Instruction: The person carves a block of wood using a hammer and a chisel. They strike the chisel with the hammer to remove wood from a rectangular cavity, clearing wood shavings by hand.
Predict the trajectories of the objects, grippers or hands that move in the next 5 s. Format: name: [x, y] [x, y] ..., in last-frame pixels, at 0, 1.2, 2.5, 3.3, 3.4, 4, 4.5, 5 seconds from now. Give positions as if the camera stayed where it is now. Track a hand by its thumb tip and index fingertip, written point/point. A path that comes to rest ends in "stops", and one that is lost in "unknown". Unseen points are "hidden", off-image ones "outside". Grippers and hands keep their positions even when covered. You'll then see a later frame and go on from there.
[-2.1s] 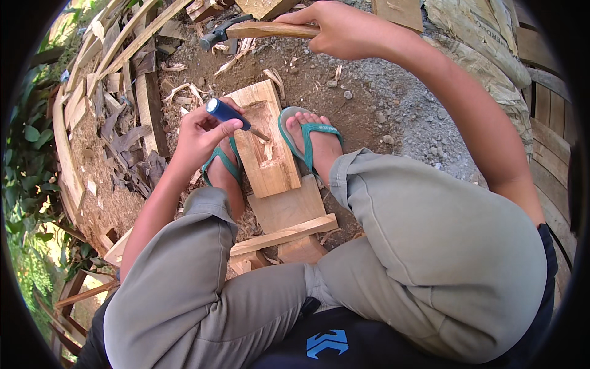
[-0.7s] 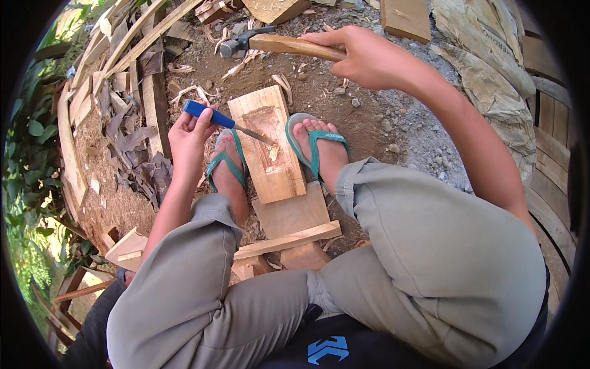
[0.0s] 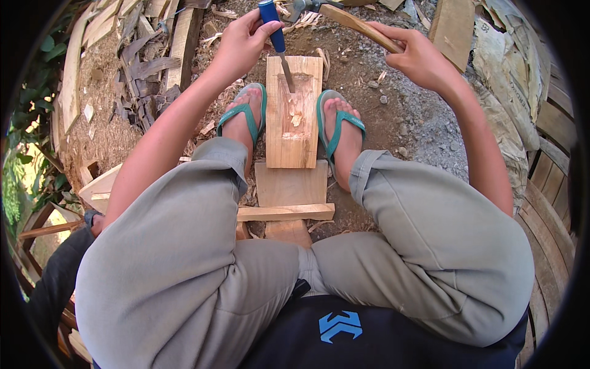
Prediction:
blue-handled chisel: [277, 42] [286, 42] [279, 71] [278, 50] [285, 50] [285, 49] [295, 85] [291, 50]
claw hammer with wooden handle: [350, 22] hidden [376, 15] [322, 3] [316, 2] hidden hidden hidden
left hand: [277, 22]/[279, 14] [290, 28]/[286, 26] [288, 72]/[288, 62] [299, 39]/[286, 37] [298, 38]/[285, 36] [299, 37]/[287, 37] [303, 89]/[304, 71] [303, 44]/[297, 36]
right hand: [393, 57]/[368, 23] [363, 9]/outside [380, 27]/[353, 4] [357, 14]/[326, 5] [354, 4]/outside [353, 9]/outside [378, 7]/outside [369, 10]/outside

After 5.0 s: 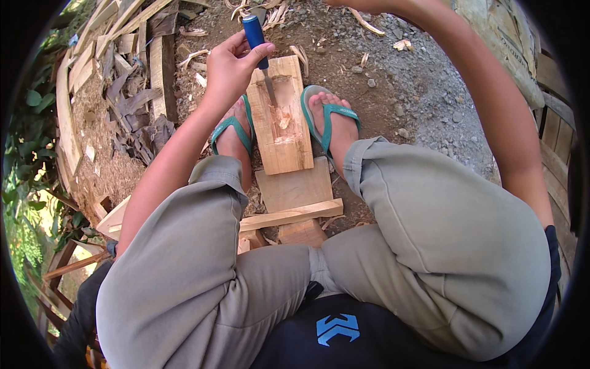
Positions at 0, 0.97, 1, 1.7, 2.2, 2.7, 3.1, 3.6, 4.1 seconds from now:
blue-handled chisel: [260, 55] [251, 54] [247, 56] [250, 51] [244, 57] [243, 63] [252, 58] [261, 53] [264, 53]
claw hammer with wooden handle: hidden hidden hidden hidden outside outside [265, 1] [269, 10] [235, 11]
left hand: [269, 47]/[263, 40] [258, 43]/[254, 39] [254, 43]/[251, 40] [257, 37]/[255, 38] [249, 41]/[248, 42] [248, 56]/[242, 46] [256, 54]/[252, 44] [267, 40]/[264, 38] [272, 38]/[264, 38]
right hand: outside [333, 3]/outside [329, 4]/outside outside [306, 88]/[303, 82] [328, 11]/[287, 3] [336, 16]/[293, 11] [331, 11]/[290, 7] [335, 7]/[303, 3]

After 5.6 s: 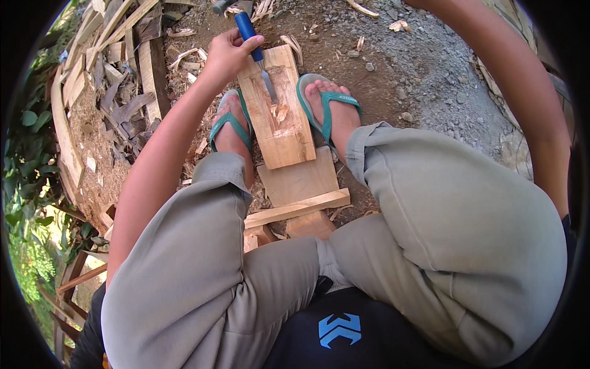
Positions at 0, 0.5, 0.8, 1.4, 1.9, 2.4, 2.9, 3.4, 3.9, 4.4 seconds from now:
blue-handled chisel: [255, 53] [253, 59] [241, 113] [237, 54] [237, 53] [234, 51] [239, 55] [244, 49] [254, 44] [255, 47]
claw hammer with wooden handle: [224, 4] outside [398, 13] outside outside outside outside outside hidden hidden
left hand: [262, 38]/[254, 39] [259, 45]/[251, 45] [245, 119]/[241, 101] [235, 45]/[234, 36] [235, 41]/[233, 33] [231, 38]/[226, 36] [239, 41]/[237, 37] [248, 37]/[246, 31] [257, 36]/[252, 29] [259, 30]/[258, 29]
right hand: outside outside outside [335, 6]/outside [320, 1]/outside [290, 0]/outside outside [328, 2]/outside outside outside

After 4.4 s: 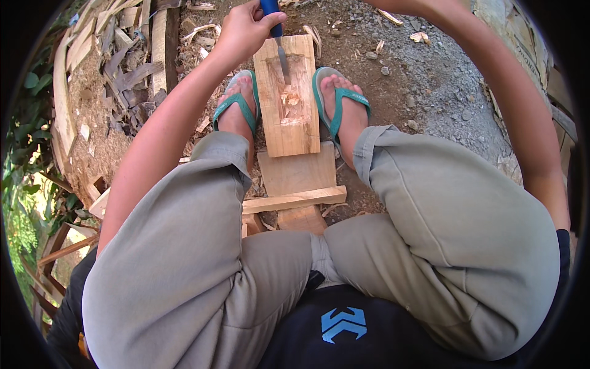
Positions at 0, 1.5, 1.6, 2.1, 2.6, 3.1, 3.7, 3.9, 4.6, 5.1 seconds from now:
blue-handled chisel: [277, 32] [275, 34] [276, 33] [278, 34] [281, 36] [275, 38] [257, 52] [261, 69] [266, 75] [262, 71]
claw hammer with wooden handle: hidden hidden hidden hidden hidden [421, 26] [399, 20] [394, 17] [397, 20] [391, 17]
left hand: [285, 16]/[283, 14] [282, 19]/[279, 13] [282, 17]/[279, 13] [282, 18]/[279, 13] [289, 20]/[284, 20] [286, 27]/[281, 25] [266, 62]/[264, 50] [272, 80]/[272, 67] [274, 87]/[277, 74] [271, 84]/[274, 72]
right hand: outside outside outside outside outside outside [382, 33]/[363, 1] [379, 34]/[358, 2] [379, 41]/[359, 7] [377, 41]/[356, 8]

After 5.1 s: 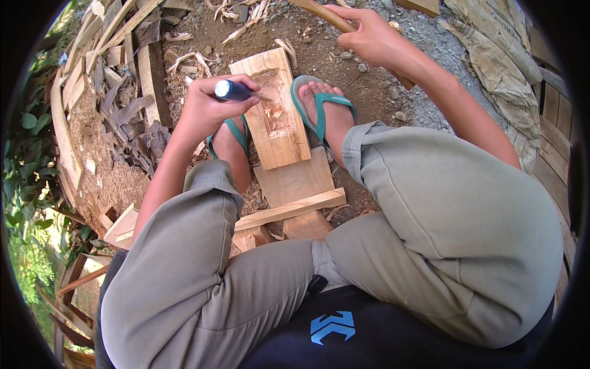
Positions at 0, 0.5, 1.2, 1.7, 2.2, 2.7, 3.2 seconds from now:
blue-handled chisel: [240, 91] [182, 61] [154, 62] [148, 73] [146, 81] [155, 74] [154, 75]
claw hammer with wooden handle: [330, 18] [332, 20] [302, 62] stops
left hand: [250, 102]/[251, 90] [160, 54]/[163, 47] [153, 53]/[149, 50] [147, 64]/[143, 59] [143, 69]/[140, 66] [156, 66]/[149, 62] [156, 66]/[149, 60]
right hand: [343, 41]/[317, 12] [345, 47]/[338, 22] [280, 87]/[260, 47] [277, 88]/[269, 53] [260, 1]/[284, 10] [273, 83]/[243, 52] [274, 84]/[243, 52]

